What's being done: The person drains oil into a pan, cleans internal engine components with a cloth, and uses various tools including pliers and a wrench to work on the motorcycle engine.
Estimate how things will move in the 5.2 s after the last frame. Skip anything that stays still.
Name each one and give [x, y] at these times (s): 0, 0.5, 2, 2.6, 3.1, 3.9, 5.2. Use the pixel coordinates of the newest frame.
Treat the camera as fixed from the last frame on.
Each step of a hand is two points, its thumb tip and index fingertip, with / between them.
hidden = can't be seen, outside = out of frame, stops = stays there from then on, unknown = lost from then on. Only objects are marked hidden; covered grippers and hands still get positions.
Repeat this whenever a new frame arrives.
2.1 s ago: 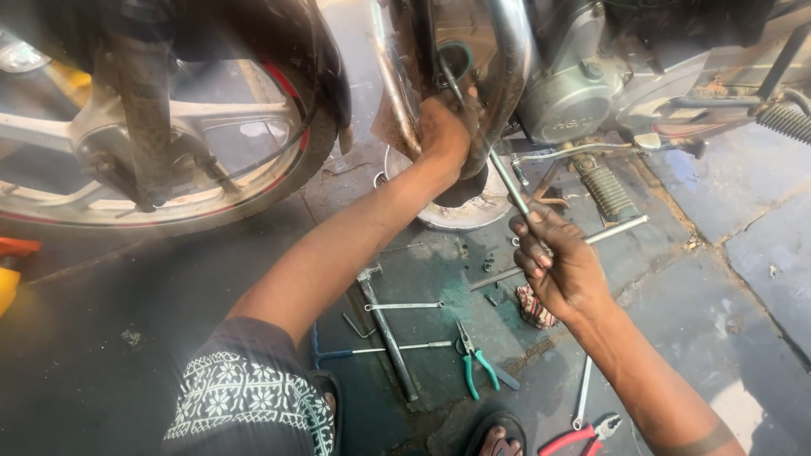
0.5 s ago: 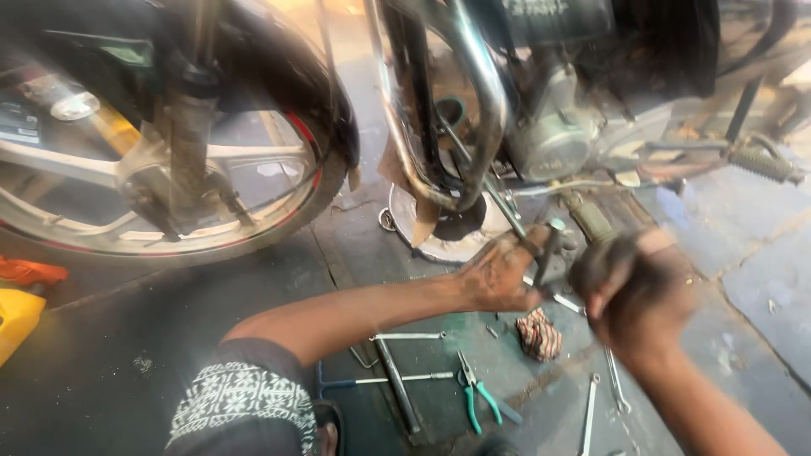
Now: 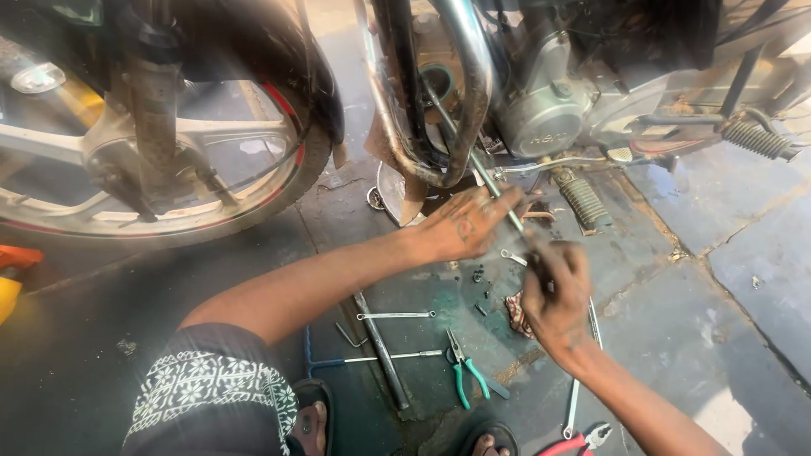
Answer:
left hand: [483, 238]/[513, 190] [486, 215]/[493, 184] [510, 178]/[492, 180] [503, 180]/[489, 170] [510, 177]/[490, 165] [517, 184]/[490, 147] [505, 197]/[515, 204]
right hand: [528, 265]/[543, 246] [517, 257]/[531, 247] [492, 283]/[514, 266] [513, 280]/[508, 283] [523, 285]/[516, 280] [529, 255]/[528, 232] [586, 276]/[584, 280]

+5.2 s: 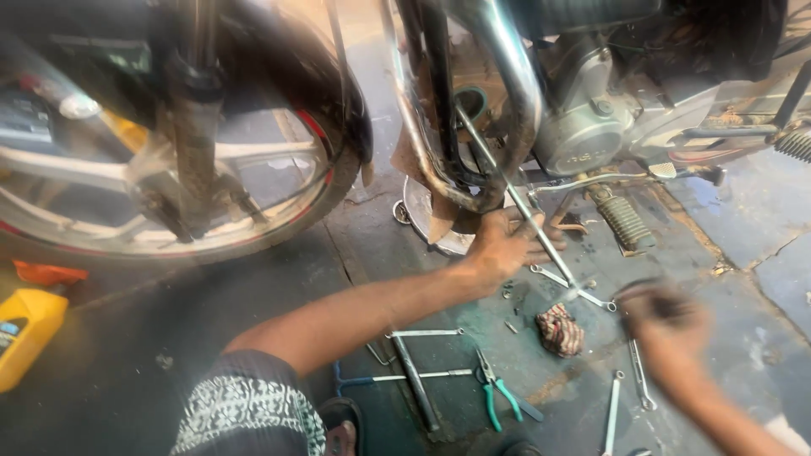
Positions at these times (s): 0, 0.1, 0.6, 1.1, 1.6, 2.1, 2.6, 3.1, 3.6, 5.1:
silver T-handle socket wrench: [525, 212] [519, 212] [491, 202] [487, 217] [501, 311] [491, 353] [482, 357] [483, 352] [498, 354] [519, 387]
red striped rag: [559, 331] [559, 331] [559, 331] [559, 331] [559, 331] [559, 331] [559, 331] [559, 331] hidden [567, 346]
left hand: [538, 215]/[548, 222] [535, 215]/[546, 222] [524, 217]/[531, 218] [516, 230]/[516, 238] [503, 339]/[487, 332] [486, 373]/[476, 373] [470, 381]/[467, 378] [469, 380]/[468, 373] [476, 374]/[473, 362] [409, 310]/[402, 290]
right hand: [623, 297]/[621, 301] [672, 243]/[671, 256] [460, 107]/[467, 114] [468, 94]/[478, 100] [449, 107]/[442, 100] [457, 109]/[455, 94] [454, 109]/[454, 98] [451, 111]/[452, 97] [464, 132]/[463, 121] [546, 353]/[546, 335]

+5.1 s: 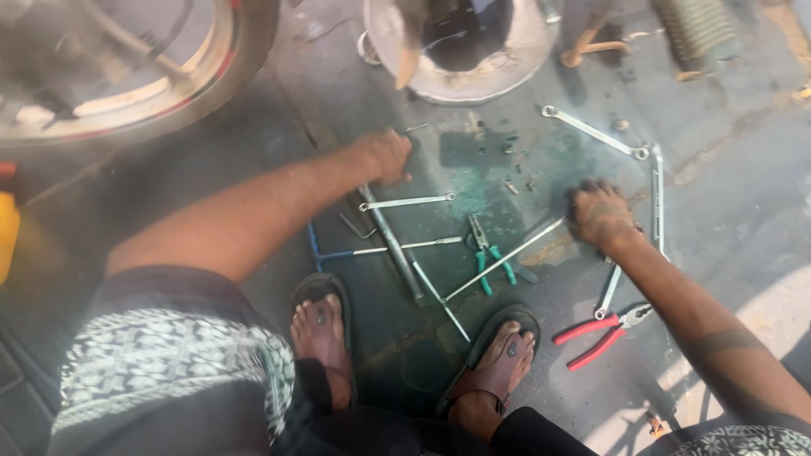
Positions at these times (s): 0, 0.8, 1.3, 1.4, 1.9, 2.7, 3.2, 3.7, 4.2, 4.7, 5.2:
teal-handled needle-nose pliers: [485, 252] [500, 269] [491, 251] [493, 251] [534, 144] outside outside outside outside outside outside
red striped rag: [585, 215] [604, 225] stops
left hand: [406, 180]/[399, 157] [362, 212]/[362, 205] [371, 202]/[370, 189] [389, 190]/[389, 176] outside outside outside outside outside outside outside
right hand: [565, 223]/[569, 204] [472, 259]/[472, 253] [479, 258]/[501, 246] [483, 262]/[504, 251] [519, 153]/[518, 136] outside outside outside outside outside outside

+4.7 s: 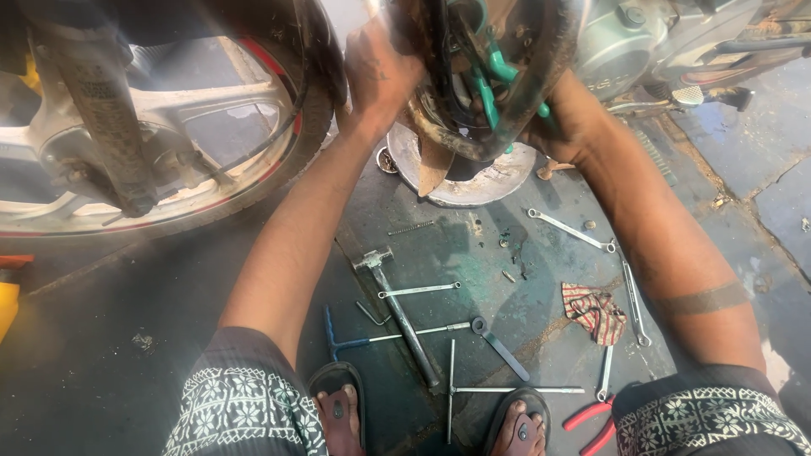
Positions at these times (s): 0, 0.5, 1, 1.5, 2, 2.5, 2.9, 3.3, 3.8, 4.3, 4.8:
left hand: [407, 51]/[398, 35] [405, 55]/[396, 40] [407, 55]/[398, 29] [407, 57]/[401, 32] [401, 57]/[396, 24] [405, 62]/[398, 26] [412, 64]/[408, 31] [413, 60]/[412, 34] [418, 58]/[417, 35] [416, 50]/[405, 44] [414, 62]/[405, 56]
right hand: [511, 74]/[490, 81] [515, 85]/[500, 89] [520, 89]/[508, 94] [515, 73]/[499, 75] [479, 100]/[494, 74] [486, 109]/[485, 60] [494, 114]/[497, 76] [489, 101]/[493, 78] [502, 89]/[505, 79] [494, 102]/[497, 73] [496, 102]/[505, 70]

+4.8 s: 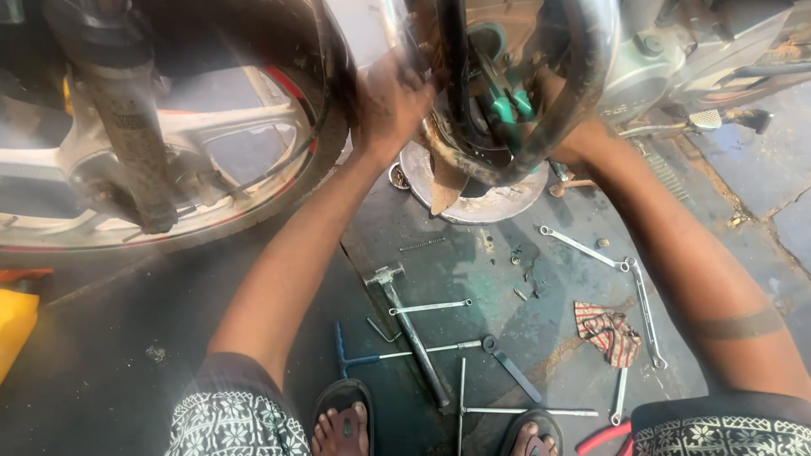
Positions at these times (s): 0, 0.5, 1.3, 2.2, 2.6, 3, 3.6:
teal-handled needle-nose pliers: [506, 98] [509, 93] [508, 88] [523, 81] [529, 84] [529, 80] [532, 78]
left hand: [426, 86]/[417, 80] [424, 86]/[430, 65] [425, 77]/[422, 62] [431, 77]/[429, 56] [428, 81]/[415, 54] [426, 69]/[419, 55] [424, 84]/[397, 28]
right hand: [509, 127]/[517, 95] [508, 123]/[525, 70] [505, 125]/[522, 53] [529, 112]/[519, 55] [540, 116]/[528, 60] [548, 108]/[530, 62] [541, 115]/[523, 55]

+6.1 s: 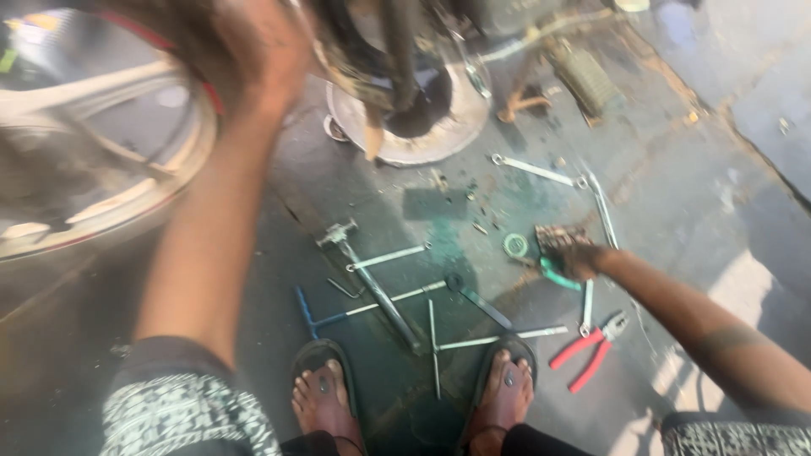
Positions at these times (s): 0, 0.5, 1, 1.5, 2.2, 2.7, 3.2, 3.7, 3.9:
teal-handled needle-nose pliers: [550, 269] [529, 276] [533, 282] [552, 292] [571, 293] stops
metal hammer: [373, 286] [373, 286] [373, 286] [373, 286] [373, 286] [352, 287] [378, 243] [391, 243] [391, 243]
blue-handled T wrench: [371, 307] [371, 307] [371, 307] [371, 307] [371, 307] [355, 310] [365, 298] [472, 285] [524, 238]
small silver ring spanner: [389, 257] [389, 257] [389, 257] [389, 257] [389, 257] [389, 257] [381, 230] [398, 210] [398, 210]
left hand: outside outside outside [395, 201]/[379, 197] [407, 263]/[410, 248] [343, 307]/[341, 303] [350, 311]/[358, 295] [476, 281]/[473, 302] [527, 234]/[527, 252]
right hand: [560, 267]/[548, 259] [545, 281]/[530, 263] [549, 284]/[534, 270] [562, 297]/[554, 283] [480, 306]/[472, 301] [368, 327]/[375, 297] [414, 255]/[413, 238] [527, 217]/[525, 192] [573, 216]/[601, 167]

